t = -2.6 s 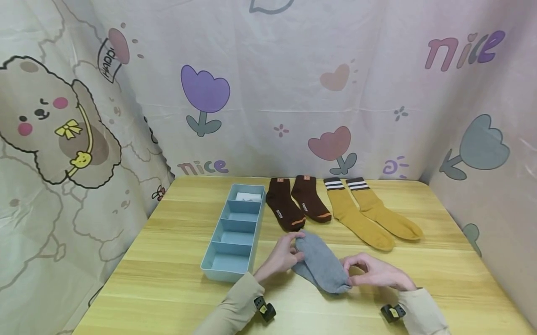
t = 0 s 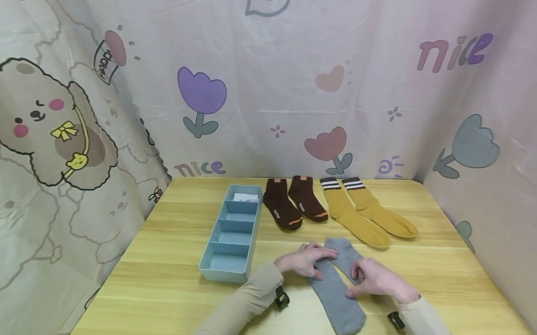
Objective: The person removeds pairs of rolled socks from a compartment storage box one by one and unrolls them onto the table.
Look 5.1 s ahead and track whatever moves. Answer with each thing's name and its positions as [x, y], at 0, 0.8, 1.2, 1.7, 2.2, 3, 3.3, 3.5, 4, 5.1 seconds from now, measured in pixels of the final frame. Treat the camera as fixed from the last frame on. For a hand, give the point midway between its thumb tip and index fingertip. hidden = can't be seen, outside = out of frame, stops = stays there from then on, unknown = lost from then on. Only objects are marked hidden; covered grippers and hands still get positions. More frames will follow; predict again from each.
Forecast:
gray ankle sock: [348, 259] [371, 267] [378, 266] [380, 265] [388, 265] [397, 272] stops
gray ankle sock: [335, 297] [370, 303] [377, 304] [383, 300] stops
left hand: [326, 270] [355, 287] [364, 291] [366, 296] [372, 293] [334, 262] [306, 247] [278, 232] [215, 206] [215, 217]
right hand: [347, 291] [383, 290] [392, 287] [394, 286] [404, 283] [380, 261] [357, 245] [343, 236] [317, 224] [297, 221]

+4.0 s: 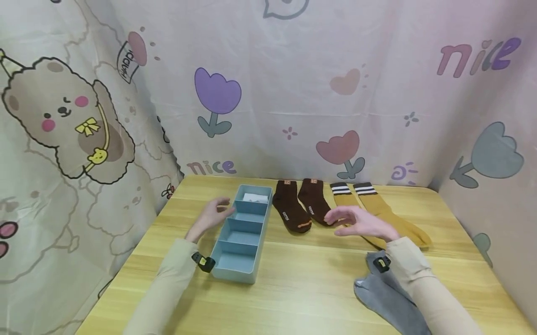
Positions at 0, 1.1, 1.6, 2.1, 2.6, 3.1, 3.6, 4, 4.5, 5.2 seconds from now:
pair of white socks: [256, 198] [256, 198] [256, 198] [256, 198] [256, 198] [245, 207] [247, 206] [248, 198] [266, 228] [298, 258]
light blue compartment storage box: [243, 234] [242, 234] [244, 242] [245, 247] [244, 248] [243, 247] [243, 247] [237, 245] [227, 240] [225, 239]
left hand: [225, 205] [224, 216] [225, 223] [225, 228] [225, 229] [226, 229] [226, 228] [219, 227] [208, 222] [281, 262]
right hand: [326, 228] [306, 224] [272, 208] [245, 204] [242, 210] [243, 211] [244, 210] [246, 199] [259, 228] [299, 260]

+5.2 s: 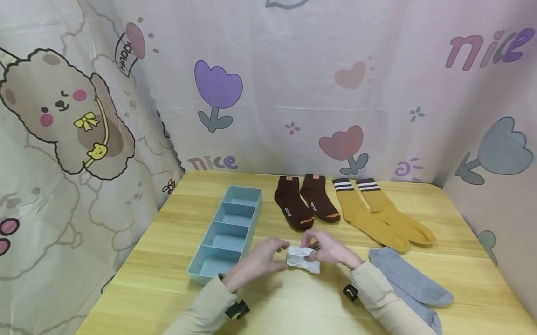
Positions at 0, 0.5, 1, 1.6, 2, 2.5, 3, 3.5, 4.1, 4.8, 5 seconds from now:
pair of white socks: [303, 259] [309, 264] [310, 267] [310, 274] [310, 275] [310, 273] [310, 273] [310, 273] stops
left hand: [283, 259] [295, 265] [299, 272] [302, 282] [300, 285] [296, 285] [298, 284] [296, 284] [296, 286] [294, 288] [288, 281]
right hand: [302, 257] [311, 265] [314, 265] [311, 267] [310, 265] [308, 254] [310, 254] [309, 253] [313, 252] [319, 246] [322, 248]

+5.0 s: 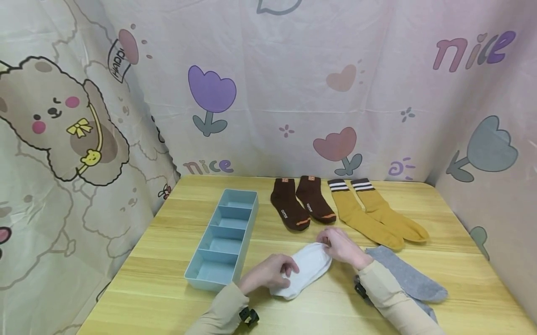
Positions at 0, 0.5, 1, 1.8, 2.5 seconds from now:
pair of white socks: [305, 270] [300, 265] [297, 267] [291, 271] [290, 265]
left hand: [286, 282] [274, 257] [268, 250] [263, 247] [267, 233]
right hand: [318, 248] [322, 262] [320, 281] [309, 292] [310, 290]

